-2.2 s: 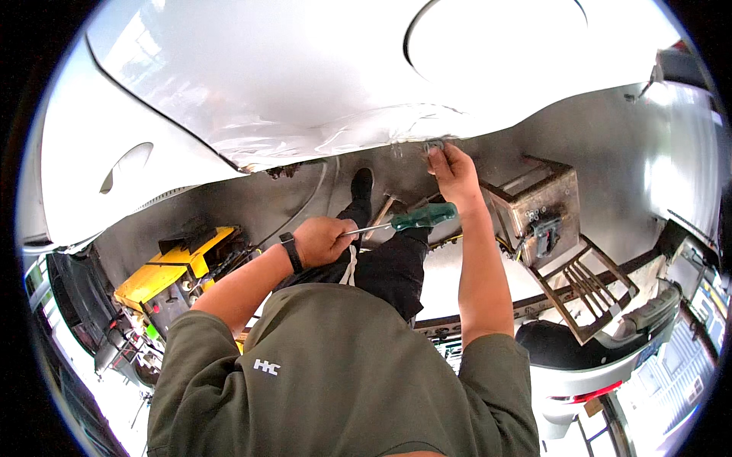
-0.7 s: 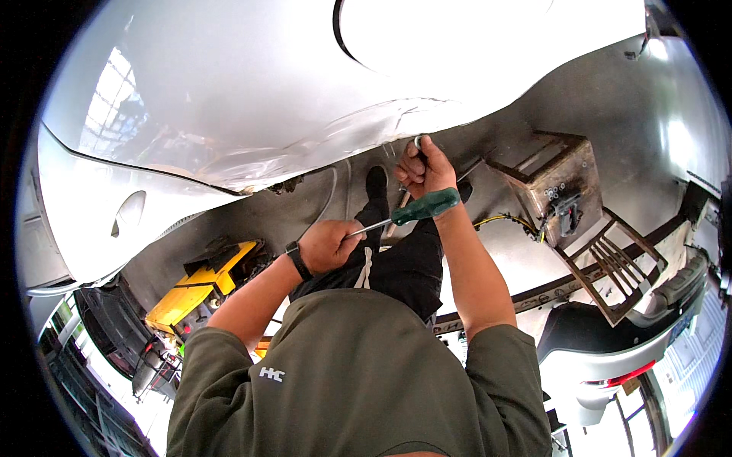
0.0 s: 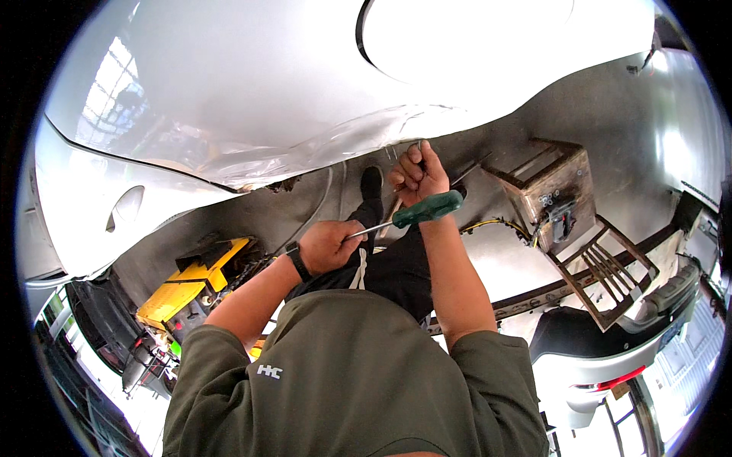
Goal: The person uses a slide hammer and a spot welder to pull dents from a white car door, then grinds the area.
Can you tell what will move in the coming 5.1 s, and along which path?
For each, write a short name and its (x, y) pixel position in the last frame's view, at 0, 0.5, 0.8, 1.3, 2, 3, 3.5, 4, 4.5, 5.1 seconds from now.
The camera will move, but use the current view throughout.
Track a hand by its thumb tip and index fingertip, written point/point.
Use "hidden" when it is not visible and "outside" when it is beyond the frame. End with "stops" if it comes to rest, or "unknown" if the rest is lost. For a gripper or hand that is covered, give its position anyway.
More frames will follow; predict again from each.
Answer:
green-handled screwdriver: (404, 218) (408, 224) (401, 221) (397, 222) (398, 224) (379, 217) (387, 225) (396, 225) (407, 206) (568, 219)
handful of metal washers: (419, 161) (402, 152) (401, 149) (399, 151) (397, 148) (394, 153) (390, 152) (385, 153) (403, 219) hidden
left hand: (358, 238)/(359, 238) (361, 240)/(363, 241) (358, 240)/(359, 241) (356, 240)/(356, 241) (356, 242)/(357, 243) (344, 238)/(347, 240) (348, 244)/(351, 244) (353, 243)/(356, 244) (368, 238)/(370, 237) (451, 228)/(449, 226)
right hand: (431, 141)/(426, 161) (403, 156)/(409, 164) (396, 155)/(408, 157) (394, 154)/(401, 164) (397, 156)/(408, 160) (390, 158)/(397, 165) (384, 155)/(390, 166) (390, 148)/(383, 165) (418, 210)/(395, 221) (540, 219)/(530, 224)

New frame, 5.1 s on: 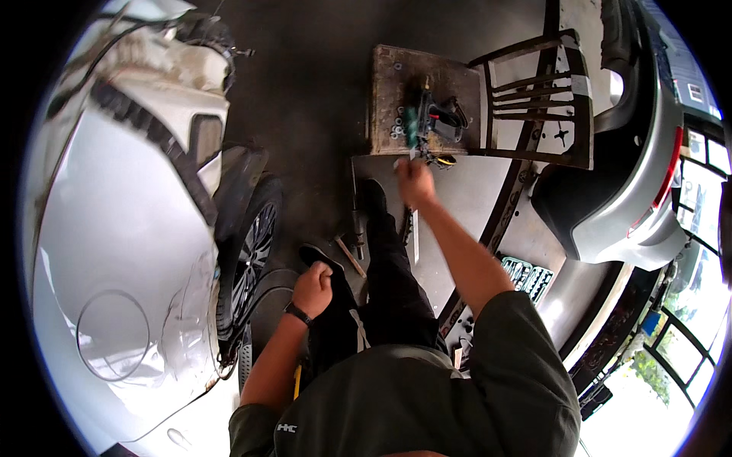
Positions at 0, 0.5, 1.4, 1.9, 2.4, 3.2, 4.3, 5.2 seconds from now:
green-handled screwdriver: (412, 135) (471, 91) (467, 86) (467, 86) hidden hidden hidden hidden
black spot welder gun with brass tip: (430, 119) (430, 119) (430, 119) (429, 127) (434, 198) (331, 317) (307, 350) (306, 337)
handful of metal washers: hidden hidden (370, 181) (335, 209) (300, 265) (270, 336) (237, 334) (243, 331)
left hand: (329, 275)/(328, 274) (357, 256)/(362, 256) (361, 168)/(374, 169) (324, 204)/(338, 192) (304, 264)/(306, 252) (273, 340)/(270, 321) (231, 335)/(235, 329) (236, 328)/(238, 327)
right hand: (401, 163)/(403, 174) (459, 104)/(462, 109) (405, 156)/(400, 140) (443, 138)/(440, 120) (437, 215)/(435, 189) (338, 344)/(336, 330) (316, 385)/(310, 364) (317, 369)/(303, 350)

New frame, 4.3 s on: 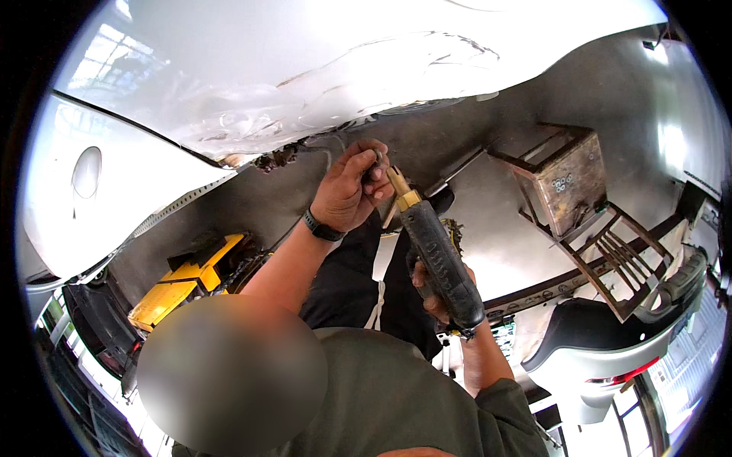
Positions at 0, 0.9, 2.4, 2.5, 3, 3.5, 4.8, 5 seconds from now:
black spot welder gun with brass tip: (439, 257) (449, 244) (424, 210) (424, 209) (423, 212) (426, 210) (459, 234) (462, 234)
handful of metal washers: (375, 160) (381, 164) hidden hidden hidden hidden (386, 153) (389, 150)
left hand: (367, 151)/(380, 153) (374, 153)/(383, 154) (382, 120)/(399, 121) (382, 121)/(399, 122) (379, 119)/(396, 119) (381, 118)/(396, 120) (391, 148)/(405, 138) (394, 148)/(408, 138)
right hand: (419, 302)/(422, 272) (434, 286)/(427, 252) (412, 239)/(420, 218) (412, 238)/(421, 216) (410, 238)/(418, 214) (409, 239)/(419, 213) (435, 260)/(444, 246) (438, 257)/(445, 244)

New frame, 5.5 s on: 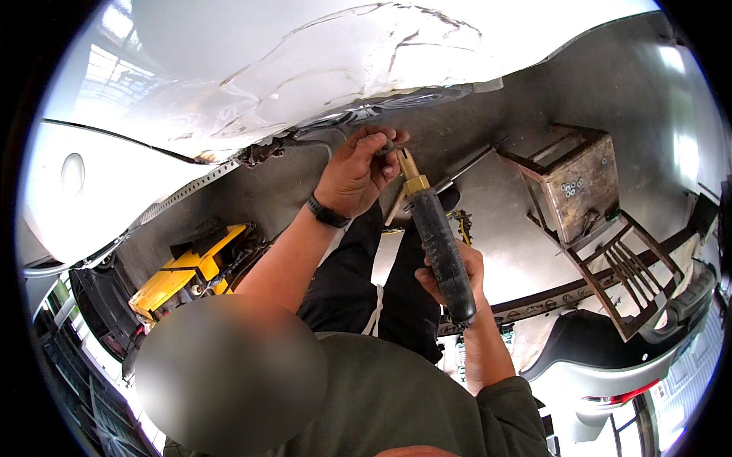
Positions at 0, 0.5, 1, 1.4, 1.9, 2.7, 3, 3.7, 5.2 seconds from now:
black spot welder gun with brass tip: (440, 247) (446, 248) (442, 250) (441, 248) (430, 223) (424, 200) (423, 202) (416, 204) (452, 249)
handful of metal washers: (384, 147) (379, 158) (391, 150) (389, 154) hidden hidden hidden hidden (398, 138)
left hand: (380, 137)/(389, 134) (375, 142)/(386, 142) (382, 143)/(391, 139) (381, 142)/(393, 146) (373, 123)/(389, 128) (368, 115)/(383, 104) (363, 110)/(382, 108) (355, 110)/(385, 107) (393, 134)/(408, 134)
right hand: (417, 272)/(429, 258) (419, 274)/(430, 260) (415, 277)/(423, 259) (414, 280)/(424, 268) (407, 250)/(417, 237) (403, 232)/(414, 203) (403, 232)/(414, 204) (405, 226)/(413, 208) (428, 273)/(438, 262)

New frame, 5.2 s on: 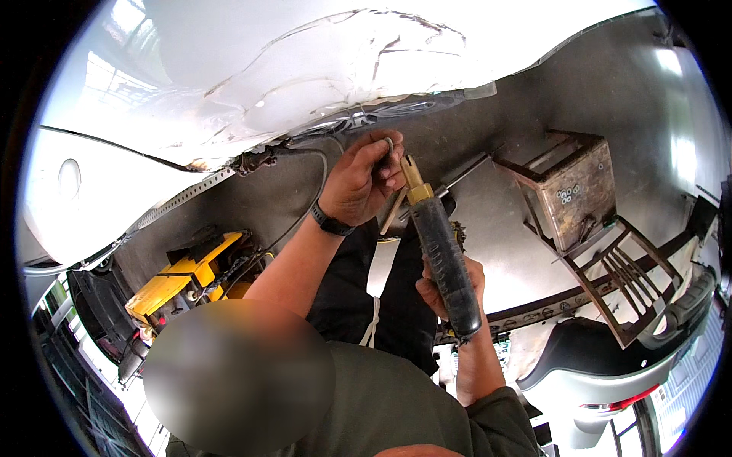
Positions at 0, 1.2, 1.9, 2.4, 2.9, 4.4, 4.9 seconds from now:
black spot welder gun with brass tip: (443, 258) (442, 245) (426, 210) (424, 210) (422, 207) (453, 248) (444, 240)
left hand: (382, 142)/(397, 142) (381, 140)/(398, 143) (373, 121)/(387, 108) (371, 124)/(385, 107) (371, 124)/(384, 106) (385, 150)/(401, 141) (384, 136)/(398, 138)
right hand: (418, 282)/(428, 271) (413, 271)/(422, 258) (406, 232)/(417, 220) (406, 230)/(416, 212) (407, 229)/(415, 203) (429, 272)/(437, 257) (419, 264)/(429, 256)

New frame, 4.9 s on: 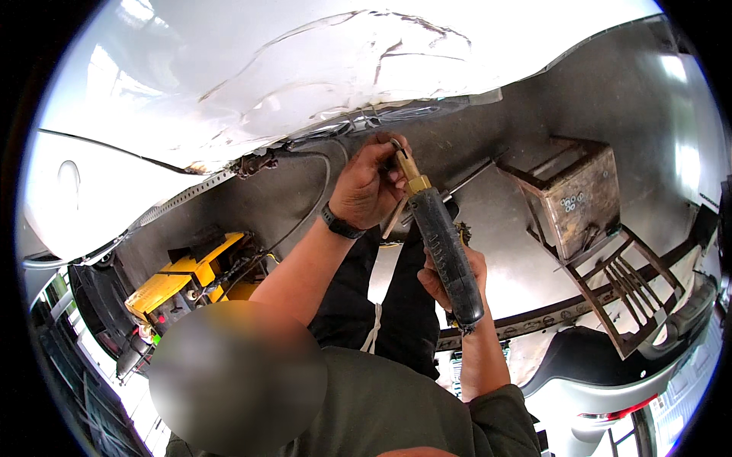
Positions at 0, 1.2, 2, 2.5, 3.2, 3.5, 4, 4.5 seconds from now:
black spot welder gun with brass tip: (445, 249) (429, 217) (406, 233) (393, 226) (393, 225) (396, 224) (388, 222) (430, 271)
handful of metal washers: (395, 150) hidden hidden hidden hidden hidden hidden (352, 204)
left hand: (387, 142)/(400, 144) (400, 150)/(401, 117) (378, 177)/(376, 139) (343, 141)/(358, 128) (341, 140)/(360, 131) (341, 138)/(361, 131) (336, 158)/(346, 152) (351, 208)/(363, 195)
right hand: (419, 273)/(430, 265) (413, 236)/(423, 222) (396, 251)/(403, 235) (381, 247)/(388, 231) (383, 245)/(389, 232) (388, 239)/(394, 230) (382, 235)/(388, 219) (409, 292)/(420, 277)

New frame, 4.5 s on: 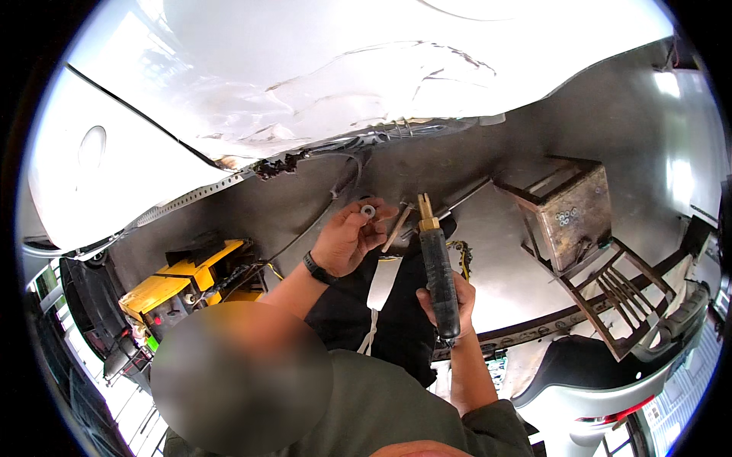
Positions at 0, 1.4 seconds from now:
black spot welder gun with brass tip: (438, 275) (455, 267)
handful of metal washers: (367, 211) (355, 252)
left hand: (366, 215)/(377, 204) (357, 246)/(364, 244)
right hand: (419, 295)/(429, 281) (431, 270)/(439, 265)

